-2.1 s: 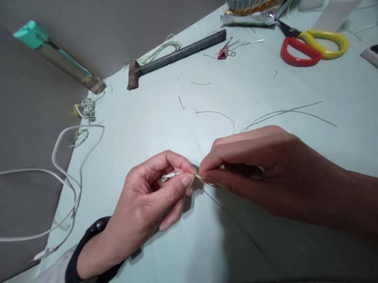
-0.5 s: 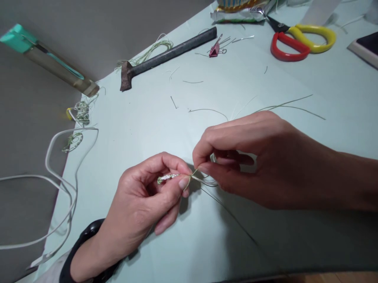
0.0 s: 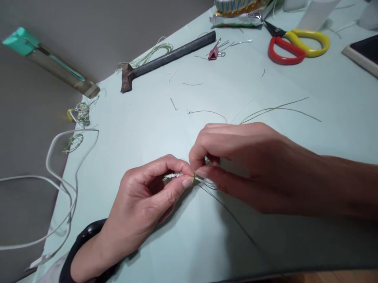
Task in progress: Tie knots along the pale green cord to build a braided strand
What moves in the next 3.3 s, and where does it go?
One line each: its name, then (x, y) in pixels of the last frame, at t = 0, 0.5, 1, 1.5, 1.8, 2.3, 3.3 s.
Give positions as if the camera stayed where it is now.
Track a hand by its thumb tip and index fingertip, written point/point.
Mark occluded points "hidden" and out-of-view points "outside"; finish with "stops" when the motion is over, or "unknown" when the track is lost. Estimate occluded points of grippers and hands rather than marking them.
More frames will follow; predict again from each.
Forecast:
pale green and white braided cord: (187, 176) (187, 178) (186, 182) (178, 174) (178, 175) (178, 172) (177, 167)
left hand: (195, 173)/(192, 179) (195, 176)/(195, 183) (192, 179)/(199, 184) (184, 171)/(188, 176) (183, 171)/(184, 177) (185, 168)/(183, 174) (181, 163)/(180, 174)
right hand: (203, 165)/(203, 178) (195, 159)/(201, 168) (200, 161)/(194, 174) (198, 159)/(192, 155) (203, 200)/(221, 219) (219, 168)/(232, 186) (200, 176)/(205, 186)

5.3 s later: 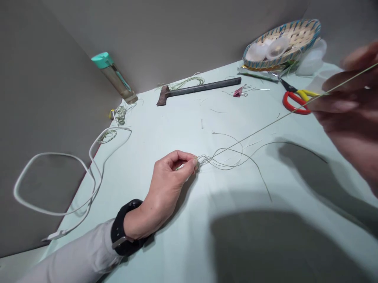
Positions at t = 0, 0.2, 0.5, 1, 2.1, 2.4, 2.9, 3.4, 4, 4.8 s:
pale green and white braided cord: (191, 164) (196, 168) (199, 172) (202, 173) (201, 172) (201, 172) (201, 171) (199, 170) (200, 171) (202, 172)
left hand: (199, 161)/(197, 165) (202, 165)/(200, 168) (204, 167)/(206, 172) (208, 171)/(210, 176) (206, 170)/(208, 176) (206, 169)/(209, 175) (204, 169)/(208, 173) (205, 168)/(208, 172) (205, 167)/(209, 171) (205, 169)/(211, 174)

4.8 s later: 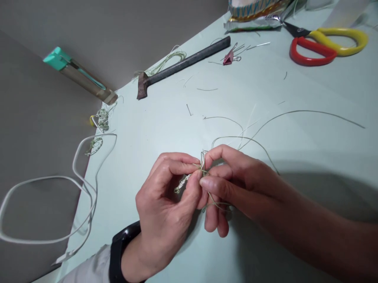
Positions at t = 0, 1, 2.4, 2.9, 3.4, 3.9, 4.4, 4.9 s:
pale green and white braided cord: (191, 176) (192, 181) (189, 177) (192, 174) (203, 210) (190, 190) (195, 180) (200, 183)
left hand: (196, 171)/(201, 178) (201, 175)/(206, 181) (198, 169)/(197, 178) (200, 172)/(196, 181) (215, 207)/(205, 216) (203, 188)/(198, 194) (206, 182)/(201, 190) (211, 181)/(209, 193)
right hand: (198, 180)/(205, 185) (201, 168)/(208, 174) (271, 68)/(288, 73) unknown

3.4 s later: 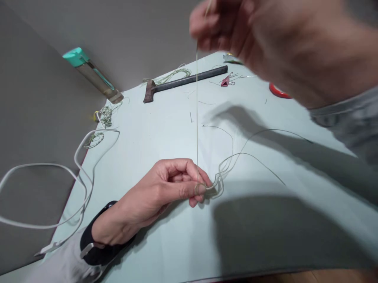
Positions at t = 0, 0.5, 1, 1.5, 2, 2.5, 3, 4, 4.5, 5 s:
pale green and white braided cord: (201, 188) (192, 173) (195, 169) (199, 170) (201, 173) (206, 179) (204, 176) (208, 174) (209, 171) (211, 175)
left hand: (210, 186)/(203, 191) (201, 173)/(198, 176) (204, 168)/(201, 173) (207, 169)/(206, 176) (208, 170)/(208, 178) (212, 175)/(213, 181) (209, 171)/(212, 177) (212, 171)/(212, 175) (212, 168)/(211, 177) (215, 171)/(211, 180)

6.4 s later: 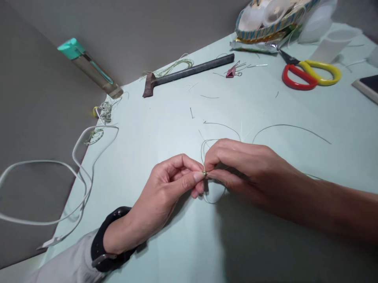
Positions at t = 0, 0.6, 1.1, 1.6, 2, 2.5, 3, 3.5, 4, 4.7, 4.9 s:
pale green and white braided cord: (203, 174) (204, 174) (203, 177) (202, 177) (202, 175) (201, 176) (200, 174) (203, 175) (205, 185) (207, 158) (203, 165)
left hand: (208, 170)/(205, 181) (206, 170)/(206, 178) (208, 173)/(207, 179) (205, 171)/(202, 184) (204, 171)/(202, 183) (204, 170)/(198, 184) (194, 160)/(205, 155) (212, 166)/(210, 169) (219, 163)/(211, 168) (212, 174)/(218, 169) (187, 149)/(208, 151)
right hand: (210, 171)/(212, 180) (215, 176)/(219, 184) (209, 178)/(216, 185) (208, 176)/(214, 182) (203, 174)/(214, 183) (210, 176)/(215, 184) (207, 176)/(217, 182) (211, 186)/(221, 182) (215, 201)/(228, 192) (219, 157)/(221, 167) (216, 161)/(219, 173)

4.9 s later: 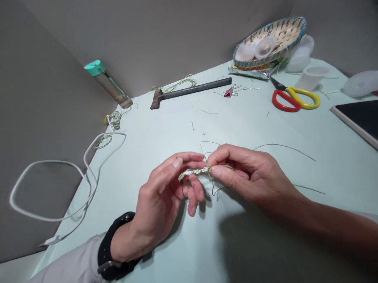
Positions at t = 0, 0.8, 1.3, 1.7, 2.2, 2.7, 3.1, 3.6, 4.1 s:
pale green and white braided cord: (200, 171) (198, 171) (196, 179) (194, 186) (193, 187) (196, 186) (201, 187) (200, 178) (203, 178)
left hand: (187, 157)/(204, 159) (203, 167)/(208, 170) (202, 164)/(203, 171) (198, 166)/(202, 171) (197, 166)/(198, 174) (190, 159)/(190, 156) (201, 177)/(204, 188) (200, 178)/(205, 187) (203, 175)/(204, 184)
right hand: (211, 168)/(213, 178) (206, 169)/(211, 178) (205, 172)/(210, 183) (204, 179)/(212, 192) (204, 181)/(209, 193) (208, 177)/(214, 190) (211, 175)/(211, 186) (209, 176)/(215, 190) (207, 175)/(217, 189)

